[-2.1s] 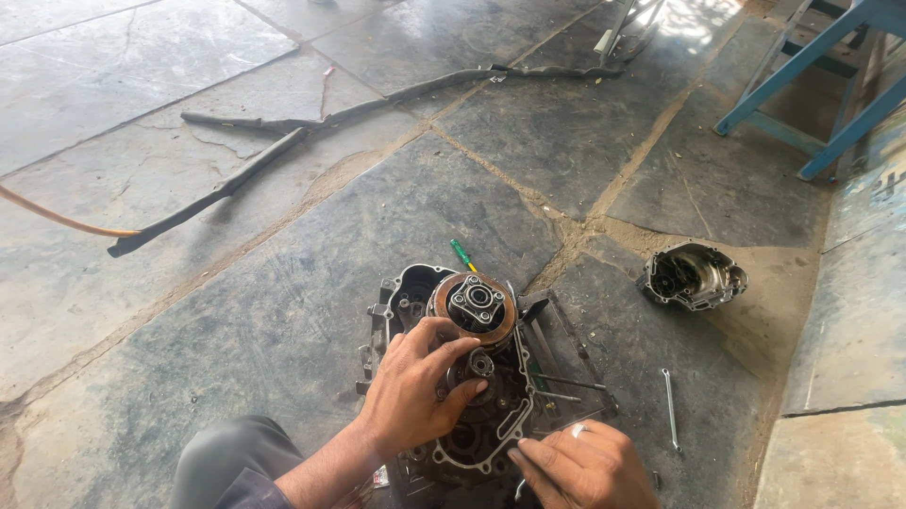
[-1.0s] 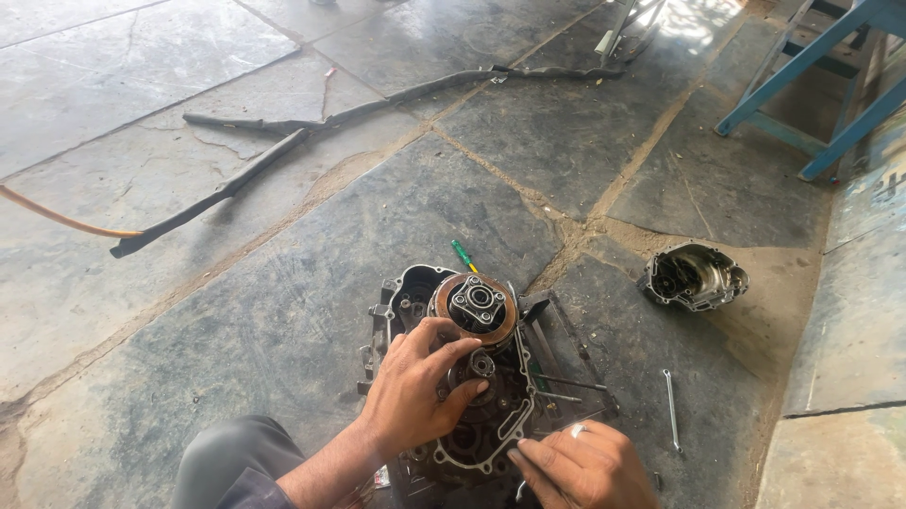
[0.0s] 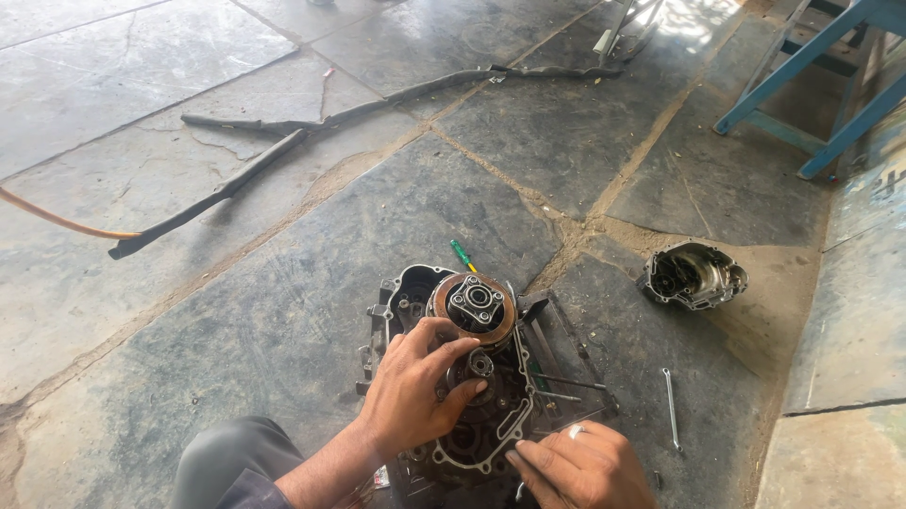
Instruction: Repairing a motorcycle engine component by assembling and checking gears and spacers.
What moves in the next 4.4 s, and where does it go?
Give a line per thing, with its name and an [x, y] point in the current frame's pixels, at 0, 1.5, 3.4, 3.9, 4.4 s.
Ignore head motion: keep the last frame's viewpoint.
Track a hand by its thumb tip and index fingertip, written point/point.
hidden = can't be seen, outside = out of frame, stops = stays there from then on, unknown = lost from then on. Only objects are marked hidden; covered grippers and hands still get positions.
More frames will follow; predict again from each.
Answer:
right hand: [512, 463]/[523, 453] [536, 454]/[541, 442] [621, 453]/[626, 449] outside outside

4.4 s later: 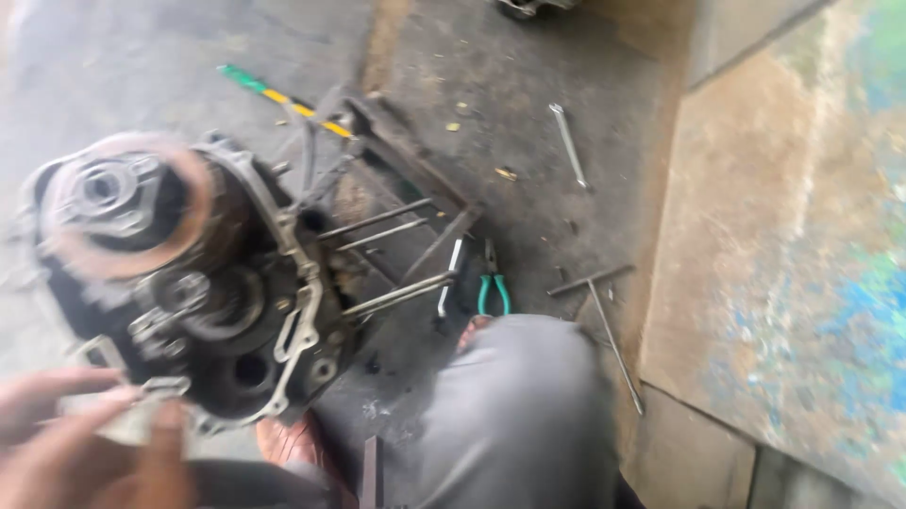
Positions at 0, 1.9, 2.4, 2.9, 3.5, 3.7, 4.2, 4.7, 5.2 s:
green-handled needle-nose pliers: [493, 277] hidden hidden hidden [786, 183] [742, 168] [433, 203] [418, 162] [383, 154]
steel punch: hidden hidden [422, 295] [321, 315] [261, 136] [307, 111] [361, 135] [398, 193] [417, 199]
left hand: [193, 414]/[141, 412] [399, 385]/[405, 358] [332, 441]/[339, 385] outside outside outside/[31, 114] [100, 164]/[123, 124] [164, 237]/[170, 206] [197, 275]/[200, 220]

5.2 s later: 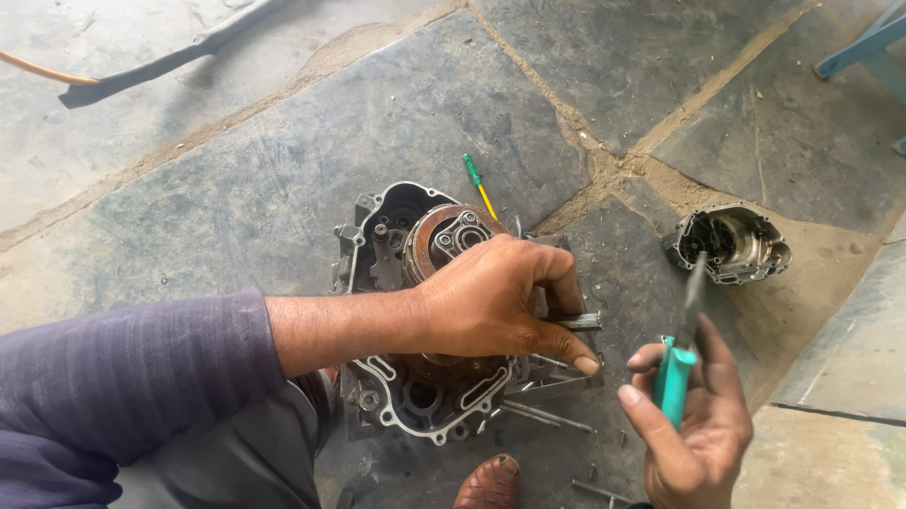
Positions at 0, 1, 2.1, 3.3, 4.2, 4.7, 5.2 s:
green-handled needle-nose pliers: [679, 353] [711, 395] [669, 384] [701, 372] [667, 344] [663, 282] [652, 278]
steel punch: [549, 325] [548, 328] [549, 330] [543, 297] [538, 273] [528, 285] [529, 286]
left hand: [585, 374]/[558, 319] [579, 375]/[563, 322] [573, 370]/[561, 327] [577, 334]/[557, 297] [580, 292]/[547, 258] [560, 282]/[562, 252] [560, 283]/[558, 255]
right hand: [626, 397]/[678, 319] [640, 417]/[752, 349] [635, 402]/[733, 336] [642, 413]/[725, 327] [625, 379]/[691, 303] [628, 325]/[673, 238] [614, 330]/[649, 244]

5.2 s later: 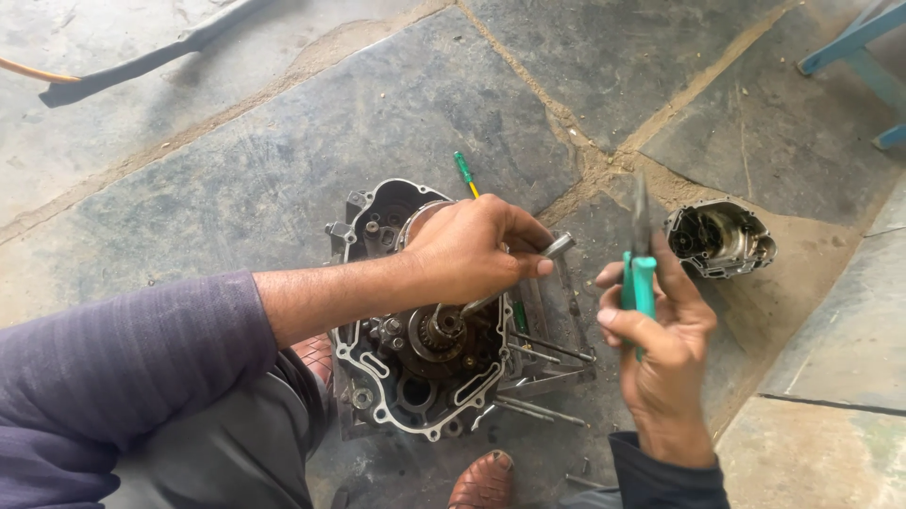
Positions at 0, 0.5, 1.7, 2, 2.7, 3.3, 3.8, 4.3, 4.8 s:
green-handled needle-nose pliers: [640, 266] [631, 269] [655, 280] [634, 290] [644, 275] [654, 295] [636, 276] [630, 273] [649, 260]
left hand: [549, 272]/[546, 245] [548, 267]/[545, 240] [549, 294]/[562, 271] [554, 278]/[567, 249] [550, 291]/[559, 262] [557, 268]/[567, 243] [552, 270]/[554, 243] [556, 272]/[561, 245] [549, 277]/[552, 249]
right hand: [603, 318]/[637, 232] [611, 314]/[633, 233] [628, 337]/[652, 251] [615, 346]/[639, 257] [616, 337]/[642, 254] [628, 351]/[657, 263] [620, 319]/[657, 233] [601, 328]/[627, 242] [613, 314]/[642, 232]

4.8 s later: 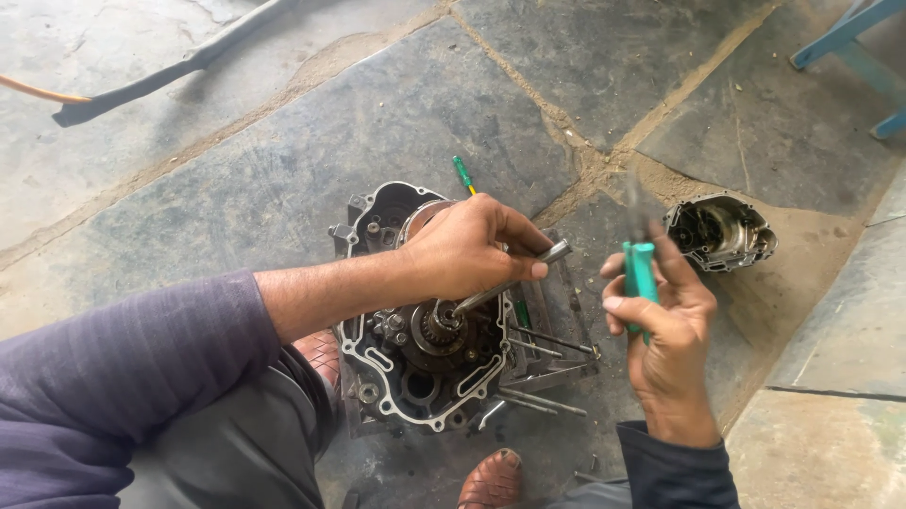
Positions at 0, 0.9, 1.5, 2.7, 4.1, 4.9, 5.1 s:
green-handled needle-nose pliers: [640, 254] [658, 283] [670, 279] [648, 289] [643, 278] [630, 285] [628, 283]
steel punch: [511, 280] [517, 296] [515, 269] [520, 296] [520, 276] [517, 260] [516, 266]
left hand: [543, 275]/[546, 248] [550, 298]/[560, 273] [544, 263]/[545, 236] [551, 296]/[566, 270] [547, 273]/[549, 240] [547, 255]/[552, 227] [544, 260]/[545, 230]
right hand: [607, 309]/[632, 228] [623, 340]/[658, 242] [636, 332]/[679, 239] [617, 351]/[651, 255] [612, 329]/[653, 241] [609, 344]/[633, 255] [607, 340]/[631, 250]

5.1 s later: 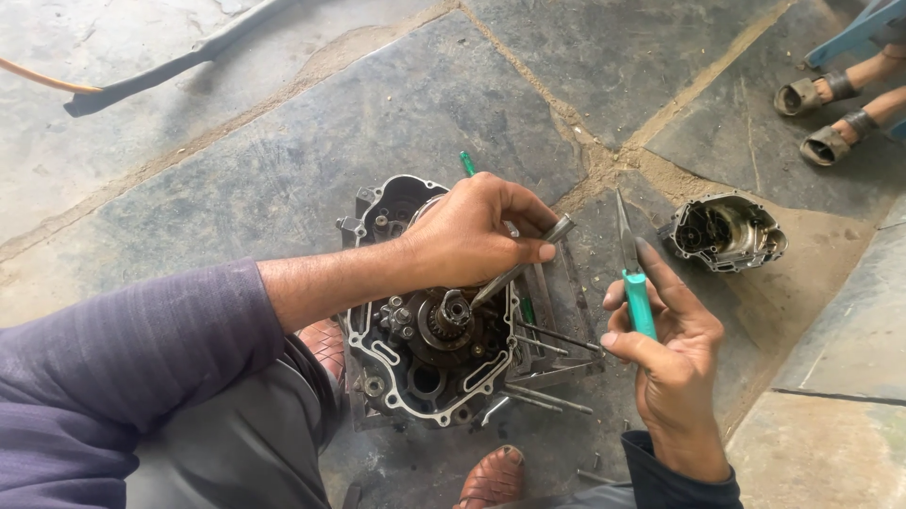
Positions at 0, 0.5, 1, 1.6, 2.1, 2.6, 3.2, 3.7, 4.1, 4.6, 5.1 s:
green-handled needle-nose pliers: [634, 280] [615, 271] [626, 278] [641, 277] [597, 267] [620, 262] [639, 264] [676, 281] [661, 297] [668, 305] [654, 290]
steel punch: [521, 262] [519, 266] [518, 284] [518, 260] [517, 266] [522, 269] [520, 278] [525, 291] [525, 301] [532, 287] [522, 274]
left hand: [550, 255]/[551, 226] [544, 260]/[547, 231] [547, 281]/[556, 253] [546, 252]/[546, 224] [544, 258]/[545, 232] [550, 262]/[554, 233] [547, 273]/[554, 245] [559, 294]/[574, 268] [555, 307]/[571, 283] [560, 291]/[580, 271] [552, 271]/[558, 245]
right hand: [612, 337]/[638, 247] [607, 310]/[653, 226] [608, 329]/[645, 238] [615, 334]/[647, 244] [593, 312]/[628, 228] [590, 318]/[628, 227] [608, 319]/[645, 227] [624, 325]/[689, 243] [627, 335]/[704, 254] [619, 355]/[677, 275] [607, 342]/[660, 250]

